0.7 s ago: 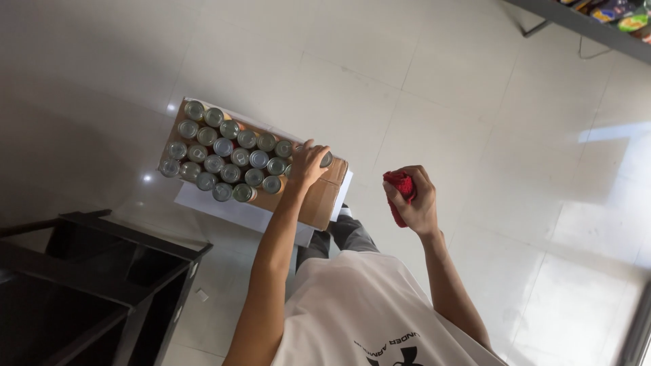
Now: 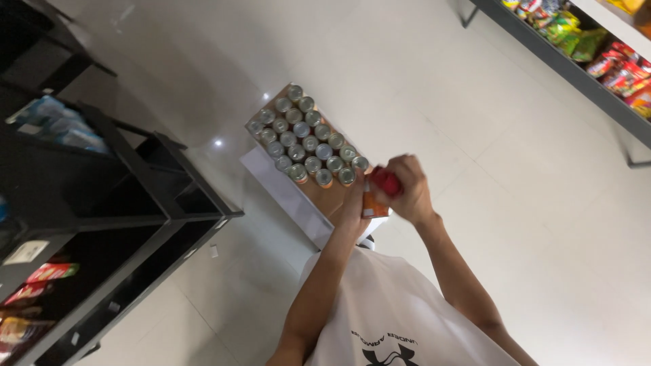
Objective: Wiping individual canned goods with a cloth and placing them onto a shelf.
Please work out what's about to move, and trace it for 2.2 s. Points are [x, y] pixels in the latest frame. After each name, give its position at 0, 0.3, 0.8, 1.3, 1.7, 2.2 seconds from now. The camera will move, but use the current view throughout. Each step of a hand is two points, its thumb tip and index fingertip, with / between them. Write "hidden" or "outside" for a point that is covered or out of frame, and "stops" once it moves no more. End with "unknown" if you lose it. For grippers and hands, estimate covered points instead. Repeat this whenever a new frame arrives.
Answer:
orange-labeled can: [374, 199] [373, 205] [343, 217] [234, 309] outside outside
red cloth: [387, 182] [376, 174] [337, 186] [221, 311] outside outside
left hand: [356, 171]/[377, 173] [353, 184]/[373, 181] [360, 219]/[343, 201] [251, 298]/[221, 289] outside outside
right hand: [375, 182]/[388, 169] [365, 185]/[370, 168] [333, 193]/[325, 173] [232, 324]/[211, 321] outside outside

